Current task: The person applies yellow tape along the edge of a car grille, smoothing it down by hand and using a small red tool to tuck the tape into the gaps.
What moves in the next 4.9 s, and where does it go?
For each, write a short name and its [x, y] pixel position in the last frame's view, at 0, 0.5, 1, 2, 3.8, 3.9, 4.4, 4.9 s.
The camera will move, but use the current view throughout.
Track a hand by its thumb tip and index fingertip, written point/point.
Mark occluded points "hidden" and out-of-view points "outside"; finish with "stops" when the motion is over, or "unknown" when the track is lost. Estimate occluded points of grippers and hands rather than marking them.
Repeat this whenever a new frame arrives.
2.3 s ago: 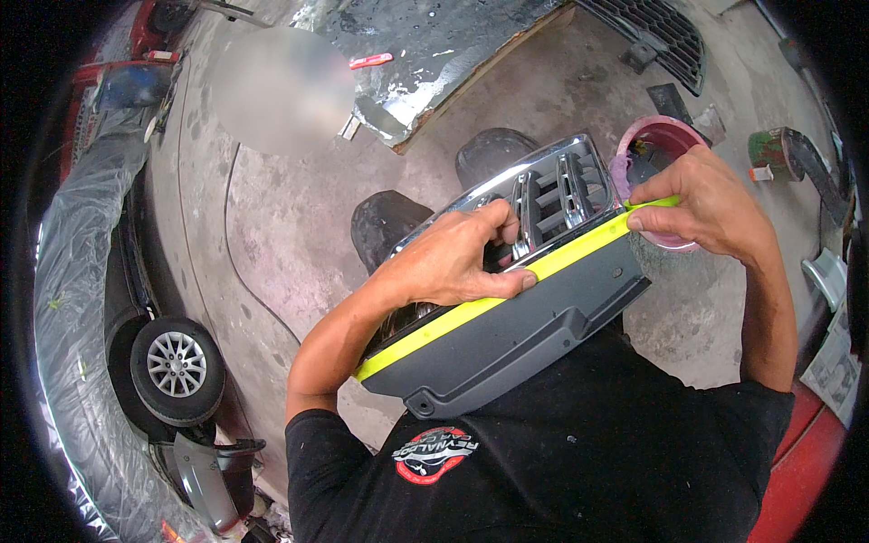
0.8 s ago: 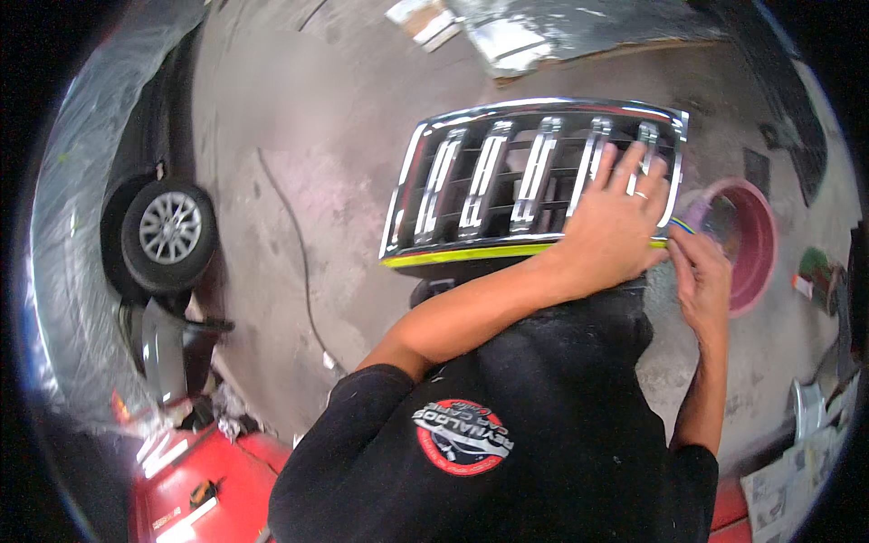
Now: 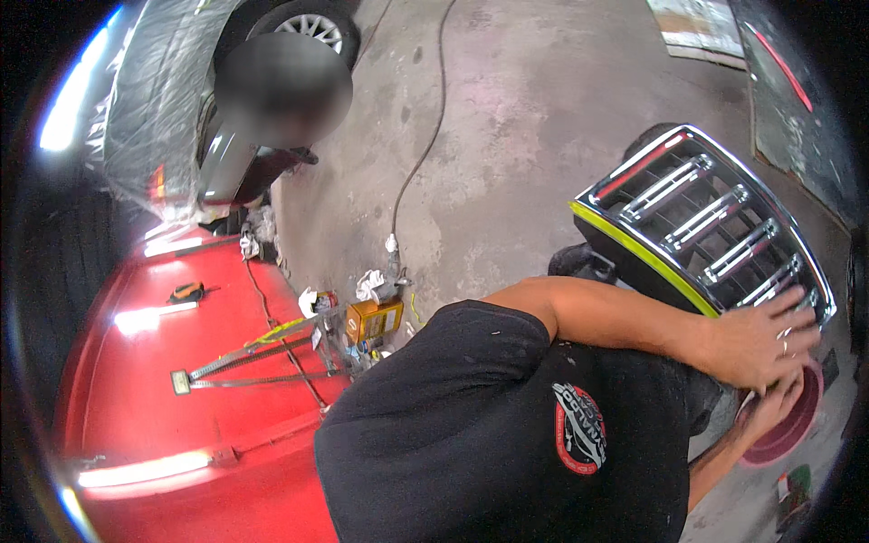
chrome car grille: [706, 228] [701, 256] [710, 256] [670, 312] [707, 267] stops
roll of yellow masking tape: [776, 390] [775, 407] [781, 384] [742, 421] hidden [756, 400] [689, 342] [669, 345]
left hand: [766, 387]/[788, 360] [568, 229]/[560, 218] [576, 209]/[584, 213] [537, 263]/[548, 269] [624, 326]/[645, 291] [640, 376]/[673, 303] [638, 352]/[653, 330] [636, 320]/[638, 311]
right hand: [792, 370]/[796, 362] [777, 401]/[782, 398] [770, 383]/[767, 383] [723, 454]/[730, 440] [764, 441]/[818, 403] [719, 433]/[778, 369] [655, 377]/[679, 298] [641, 379]/[674, 302]

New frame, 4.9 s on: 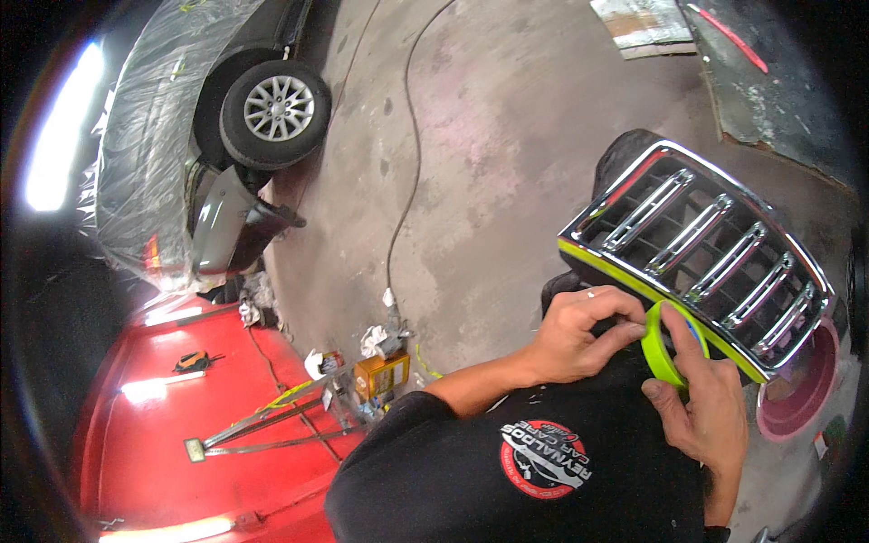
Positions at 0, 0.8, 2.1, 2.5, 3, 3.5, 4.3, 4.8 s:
roll of yellow masking tape: [673, 345] [844, 324] [833, 299] [833, 298] [830, 293] [825, 292] hidden hidden
left hand: [636, 330]/[636, 321] [650, 123]/[644, 118] [669, 155]/[647, 143] [668, 155]/[649, 143] [669, 153]/[657, 126] [678, 162]/[682, 144] [648, 166]/[651, 152] [656, 166]/[649, 148]
right hand: [652, 385]/[670, 302] [833, 318]/[840, 285] [828, 317]/[837, 280] [829, 315]/[837, 281] [824, 295]/[833, 277] [822, 284]/[831, 277] [801, 241]/[809, 242] [798, 238]/[805, 239]

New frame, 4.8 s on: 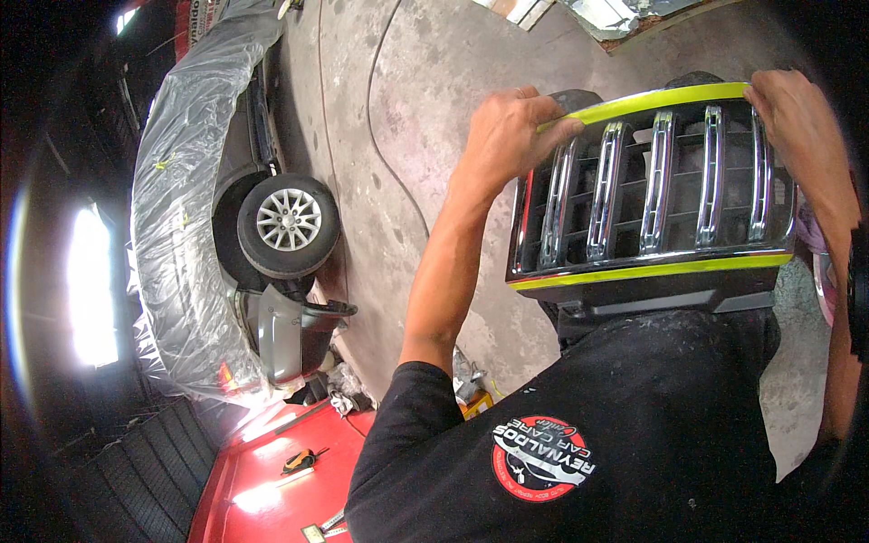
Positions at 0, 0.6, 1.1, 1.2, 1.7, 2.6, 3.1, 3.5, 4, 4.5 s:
left hand: [572, 125]/[559, 111] [602, 113]/[599, 102] [609, 113]/[591, 104] [609, 114]/[586, 106] [610, 115]/[586, 106] [609, 114]/[587, 107] [667, 102]/[666, 80] [714, 97]/[702, 83] [715, 100]/[701, 87] [701, 97]/[686, 81]
right hand: [758, 91]/[766, 86] [760, 93]/[774, 96] [755, 92]/[768, 93] [754, 94]/[766, 92] [748, 90]/[763, 92] [748, 94]/[763, 98] [749, 96]/[764, 99] [756, 103]/[761, 91] [809, 118]/[807, 104] [773, 100]/[802, 109]

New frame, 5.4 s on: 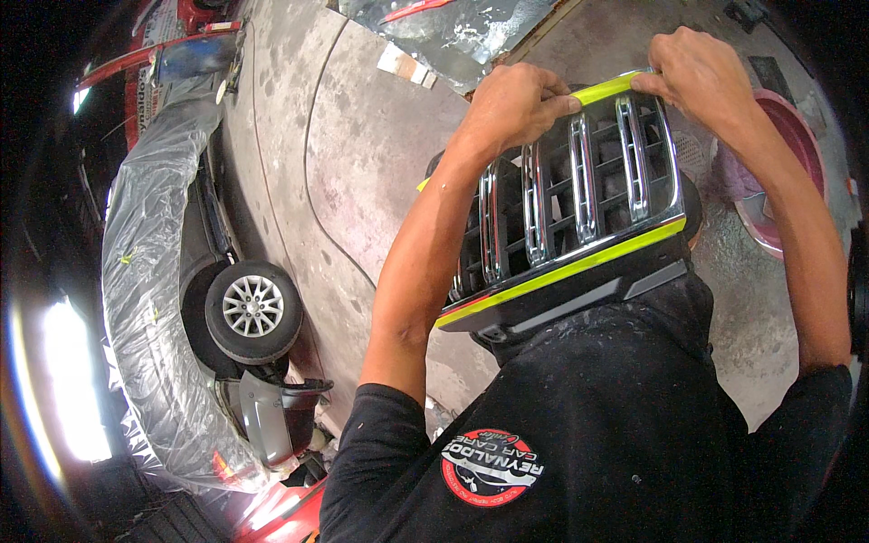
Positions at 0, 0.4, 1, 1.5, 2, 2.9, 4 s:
chrome car grille: [554, 201] [555, 200] [554, 199] [554, 202] [552, 204] [564, 209] [556, 220]
left hand: [576, 109]/[562, 99] [577, 109]/[562, 96] [573, 107]/[572, 92] [576, 109]/[575, 94] [582, 110]/[576, 99] [655, 88]/[639, 82] [655, 93]/[623, 97]
right hand: [642, 80]/[671, 68] [646, 80]/[674, 69] [644, 81]/[672, 69] [646, 85]/[673, 71] [653, 89]/[679, 71] [679, 76]/[692, 74] [661, 84]/[674, 85]

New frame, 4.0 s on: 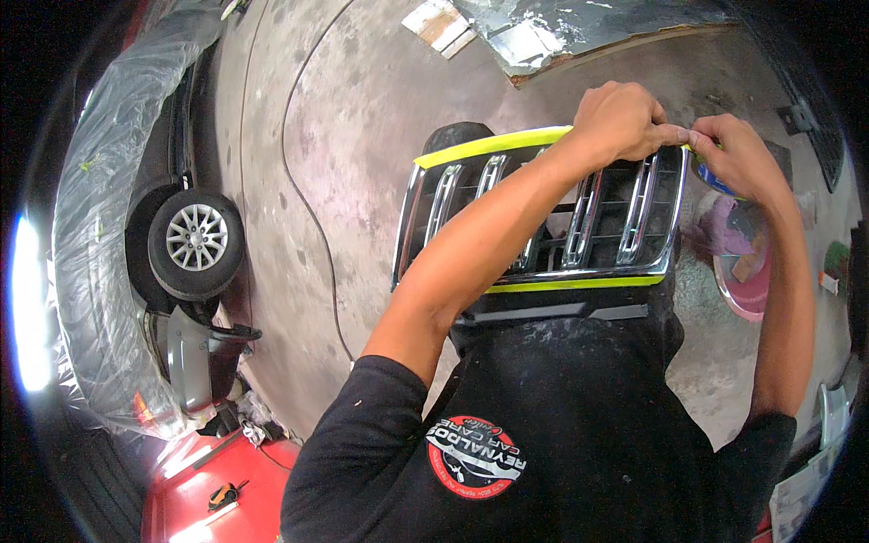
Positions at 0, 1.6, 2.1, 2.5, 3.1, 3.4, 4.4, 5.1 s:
roll of yellow masking tape: [716, 174] [723, 202] [724, 207] [751, 189] [654, 237] [649, 268] [525, 63] [464, 81]
left hand: [686, 141]/[652, 132] [443, 158]/[442, 160] [452, 174]/[443, 153] [437, 173]/[425, 146] [621, 261]/[620, 235] [608, 251]/[607, 240] [427, 202]/[427, 192] [392, 191]/[383, 176]
right hand: [693, 136]/[701, 140] [722, 176]/[733, 148] [723, 182]/[736, 153] [753, 191]/[771, 156] [646, 280]/[647, 189] [632, 309]/[628, 243] [522, 103]/[507, 75] [454, 136]/[458, 124]

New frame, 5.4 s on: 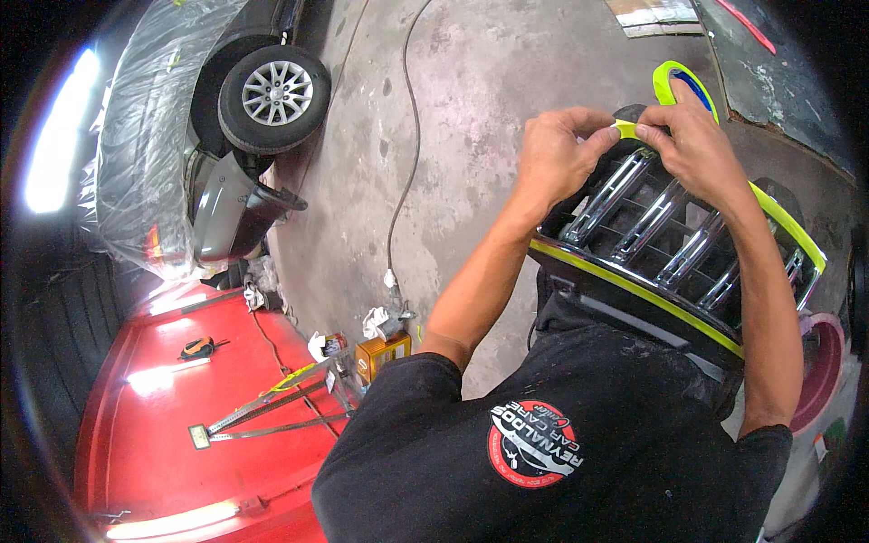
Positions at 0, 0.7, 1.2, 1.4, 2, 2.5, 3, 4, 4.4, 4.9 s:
roll of yellow masking tape: [684, 92] [670, 81] [644, 83] [637, 91] [635, 86] [635, 88] [652, 82] [672, 109] [672, 110] [691, 98]
left hand: [610, 137]/[599, 119] [603, 147]/[588, 119] [607, 155]/[595, 125] [606, 147]/[593, 120] [608, 140]/[588, 128] [608, 139]/[592, 130] [606, 142]/[584, 127] [622, 137]/[616, 117] [598, 158]/[595, 130] [598, 155]/[597, 128]
right hand: [644, 129]/[650, 127] [647, 115]/[650, 88] [632, 125]/[632, 118] [630, 129]/[638, 125] [627, 124]/[638, 118] [632, 124]/[639, 116] [634, 119]/[645, 104] [665, 155]/[675, 137] [663, 156]/[673, 138] [683, 156]/[695, 138]

